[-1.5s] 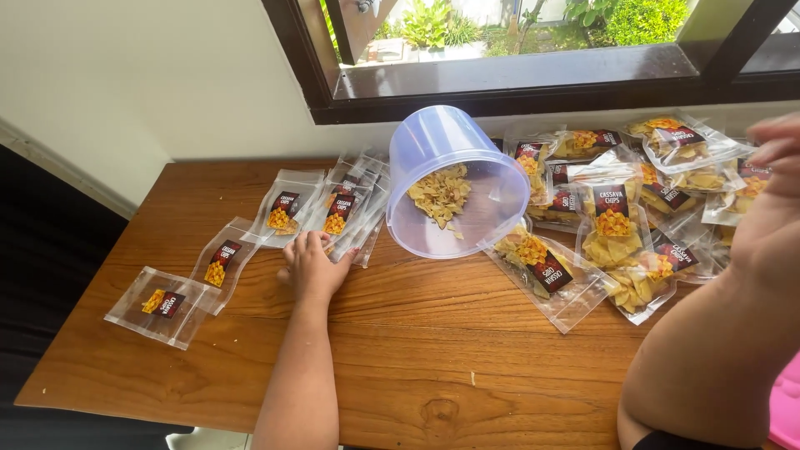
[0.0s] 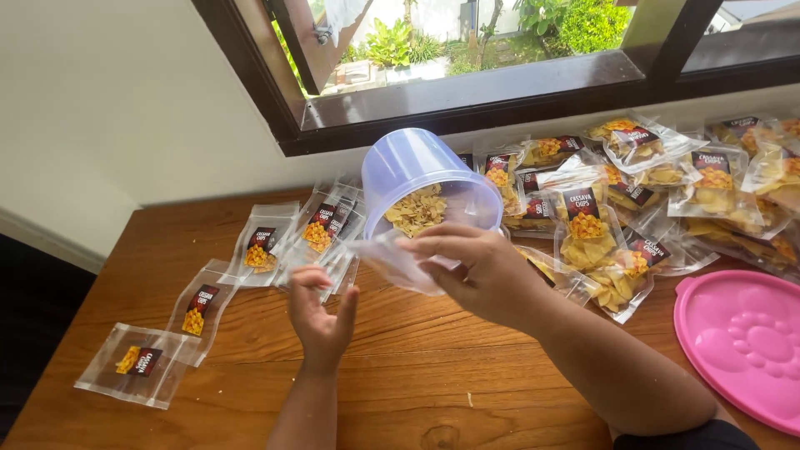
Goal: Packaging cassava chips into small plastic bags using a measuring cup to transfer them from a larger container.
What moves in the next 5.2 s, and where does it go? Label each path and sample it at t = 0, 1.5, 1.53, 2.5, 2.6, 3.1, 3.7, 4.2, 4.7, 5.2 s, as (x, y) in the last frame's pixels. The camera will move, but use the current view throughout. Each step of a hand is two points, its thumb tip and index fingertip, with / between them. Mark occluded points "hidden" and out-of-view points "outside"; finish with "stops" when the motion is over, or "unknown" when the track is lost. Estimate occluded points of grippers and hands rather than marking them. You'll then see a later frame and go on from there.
clear zip pouch: (398, 262) (380, 277) (379, 277) (381, 278) (385, 280) (383, 297) (367, 308) (365, 321) (376, 323) (376, 316)
left hand: (356, 288)/(334, 283) (404, 305)/(397, 311) (405, 303)/(395, 312) (397, 313)/(396, 331) (417, 322)/(409, 315) (422, 307)/(394, 263) (415, 307)/(397, 272) (405, 303)/(378, 265) (415, 308)/(387, 264) (415, 306)/(388, 263)
right hand: (423, 267)/(402, 252) (404, 301)/(396, 289) (409, 302)/(399, 289) (389, 295)/(397, 270) (398, 297)/(409, 271) (402, 309)/(414, 291) (398, 303)/(412, 298) (437, 258)/(428, 258) (440, 233)/(425, 208) (416, 226)/(401, 213)

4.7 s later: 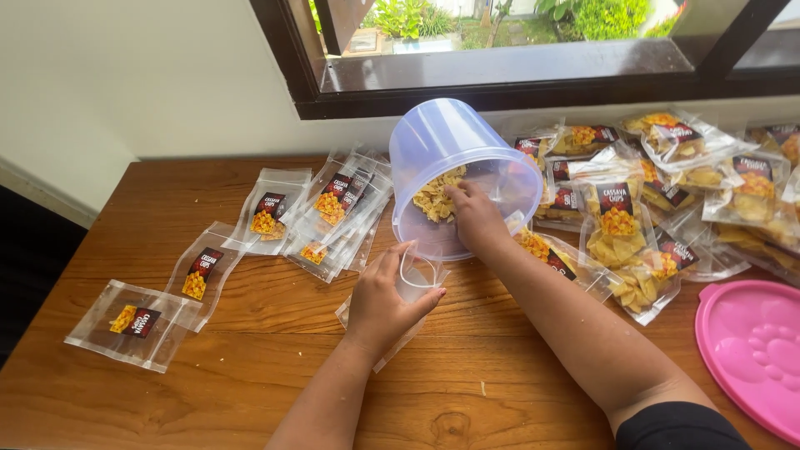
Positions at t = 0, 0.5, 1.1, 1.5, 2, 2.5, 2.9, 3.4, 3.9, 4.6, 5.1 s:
clear zip pouch: (398, 304) (397, 297) (402, 298) (403, 297) (391, 292) (389, 292) (388, 293) (388, 297) (393, 292) (384, 277) (378, 278)
handful of cassava chips: hidden hidden hidden hidden hidden (436, 188) (436, 190) (429, 228) (409, 263) (385, 264) (378, 264)
left hand: (441, 292)/(413, 243) (439, 290)/(413, 243) (441, 290)/(414, 242) (443, 291)/(414, 239) (435, 284)/(389, 225) (435, 283)/(391, 227) (432, 278)/(391, 231) (432, 279)/(392, 233) (436, 282)/(398, 228) (419, 268)/(370, 219) (410, 265)/(362, 219)
right hand: (459, 216)/(446, 189) (436, 207)/(420, 191) (436, 205)/(439, 190) (442, 197)/(442, 186) (438, 187)/(448, 176) (437, 201)/(442, 176) (442, 208)/(438, 187) (430, 239)/(417, 225) (415, 263)/(410, 253) (435, 239)/(446, 238) (425, 294)/(430, 280)

